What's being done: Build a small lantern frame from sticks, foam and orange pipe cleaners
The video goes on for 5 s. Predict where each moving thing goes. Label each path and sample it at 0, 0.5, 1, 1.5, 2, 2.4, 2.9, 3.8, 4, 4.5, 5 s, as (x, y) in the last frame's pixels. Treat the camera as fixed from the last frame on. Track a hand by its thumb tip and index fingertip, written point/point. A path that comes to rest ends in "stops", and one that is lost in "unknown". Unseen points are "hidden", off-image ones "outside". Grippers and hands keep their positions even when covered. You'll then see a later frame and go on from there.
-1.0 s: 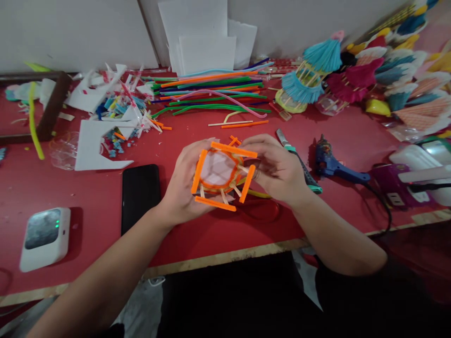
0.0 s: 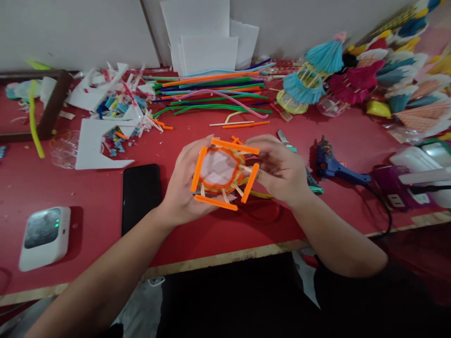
orange stick-and-foam lantern frame: (222, 172) (222, 172) (222, 172) (210, 157) (216, 160) (221, 163) (221, 164) (219, 163) (222, 167) (229, 181) (230, 182)
left hand: (237, 208)/(221, 146) (235, 205)/(219, 148) (235, 211)/(218, 147) (226, 185)/(207, 138) (231, 191)/(211, 138) (234, 193)/(217, 143) (235, 193)/(218, 140) (233, 198)/(213, 140) (232, 201)/(229, 149) (235, 215)/(247, 167) (235, 215)/(245, 168)
right hand: (243, 172)/(240, 154) (243, 171)/(242, 167) (243, 169)/(241, 168) (252, 154)/(250, 149) (251, 170)/(243, 171) (253, 171)/(246, 173) (252, 171)/(243, 173) (260, 171)/(249, 169) (275, 157)/(267, 147) (265, 165)/(256, 164) (267, 166)/(258, 166)

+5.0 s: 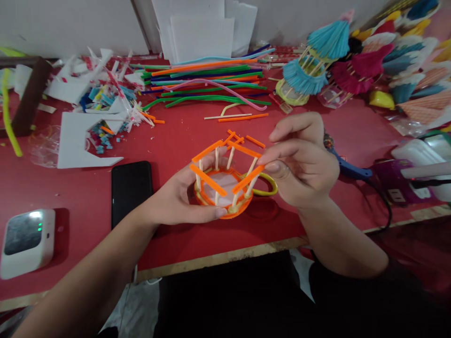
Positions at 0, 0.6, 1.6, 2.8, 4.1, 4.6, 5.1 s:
orange stick-and-foam lantern frame: (225, 181) (221, 176) (223, 179) (222, 179) (221, 176) (221, 175) (208, 162)
left hand: (230, 217)/(241, 165) (229, 210)/(235, 151) (227, 214)/(232, 148) (229, 216)/(237, 154) (227, 211)/(236, 152) (230, 208)/(235, 160) unknown

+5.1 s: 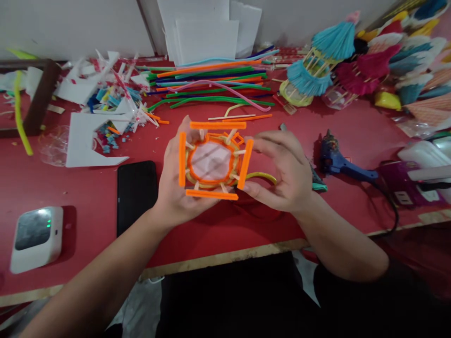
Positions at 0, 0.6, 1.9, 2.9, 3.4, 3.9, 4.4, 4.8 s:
orange stick-and-foam lantern frame: (214, 161) (219, 178) (221, 182) (182, 137) (195, 148) (197, 150) (195, 147) (189, 141)
blue hot glue gun: (338, 161) (338, 161) (338, 161) (335, 160) (334, 160) (321, 155) (297, 146) (289, 168)
right hand: (242, 184)/(242, 144) (241, 187)/(231, 159) (241, 188)/(233, 162) (307, 133)/(311, 116) (343, 175)/(334, 155) unknown

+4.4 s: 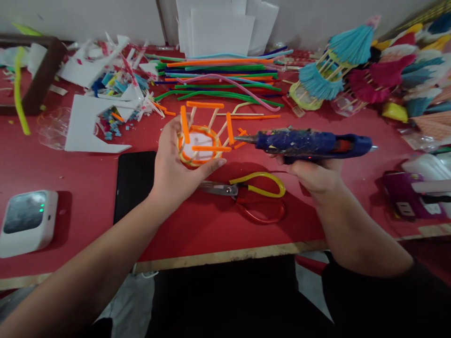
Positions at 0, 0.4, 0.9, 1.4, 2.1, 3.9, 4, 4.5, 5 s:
orange stick-and-foam lantern frame: (202, 139) (197, 132) (196, 132) (195, 131) (199, 134) (187, 126) (192, 129) (203, 140) (214, 149)
blue hot glue gun: (310, 145) (303, 164) (300, 160) (296, 163) (308, 152) (345, 160) (345, 160) (365, 158) (365, 158)
short orange pipe cleaner piece: (265, 141) (265, 141) (265, 141) (265, 141) (265, 141) (265, 141) (265, 141) (263, 139) (282, 128)
left hand: (223, 165)/(192, 124) (218, 166)/(181, 113) (219, 165)/(180, 114) (223, 171)/(179, 115) (231, 172)/(190, 113) (218, 146)/(188, 110) (222, 152)/(190, 111) (223, 169)/(200, 107) (238, 189)/(209, 119)
right hand: (281, 166)/(283, 162) (279, 170)/(278, 169) (280, 171)/(279, 169) (276, 172)/(277, 170) (284, 168)/(281, 158) (352, 167)/(340, 153) (357, 166)/(345, 150) (268, 147)/(264, 145) (283, 135)/(279, 132)

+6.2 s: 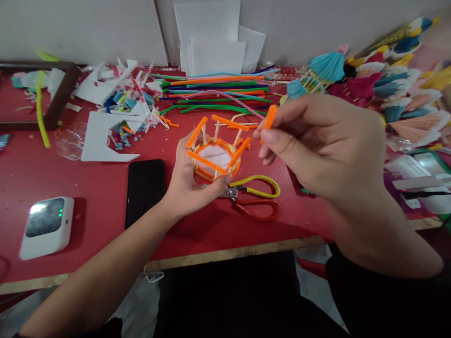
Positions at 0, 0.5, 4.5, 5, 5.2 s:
orange stick-and-foam lantern frame: (216, 152) (219, 154) (207, 147) (212, 140) (213, 139)
short orange pipe cleaner piece: hidden hidden (231, 134) (235, 118) (237, 112)
left hand: (235, 183)/(210, 139) (234, 186)/(218, 147) (220, 164)/(203, 130) (224, 173)/(213, 141) (228, 173)/(209, 141)
right hand: (263, 137)/(263, 143) (270, 143)/(266, 153) unknown

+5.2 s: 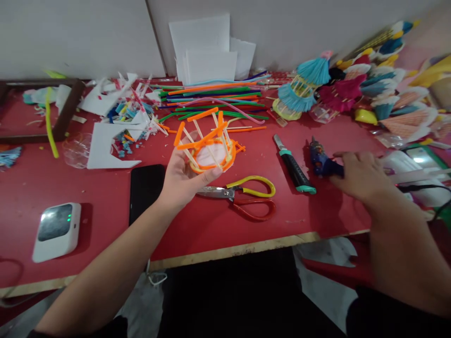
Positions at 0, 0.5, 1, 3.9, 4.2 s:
orange stick-and-foam lantern frame: (207, 145) (205, 149) (213, 150) (194, 149) (192, 147)
blue hot glue gun: (324, 163) (343, 125) (286, 133) (263, 156) hidden
short orange pipe cleaner piece: (221, 124) (222, 130) (227, 124) (211, 128) (204, 123)
left hand: (222, 175)/(205, 146) (218, 164)/(193, 149) (226, 180)/(198, 150) (220, 174)/(182, 136) (216, 169)/(178, 132)
right hand: (329, 170)/(331, 157) (285, 144)/(295, 139) (236, 159)/(253, 146) (272, 173)/(271, 173) unknown

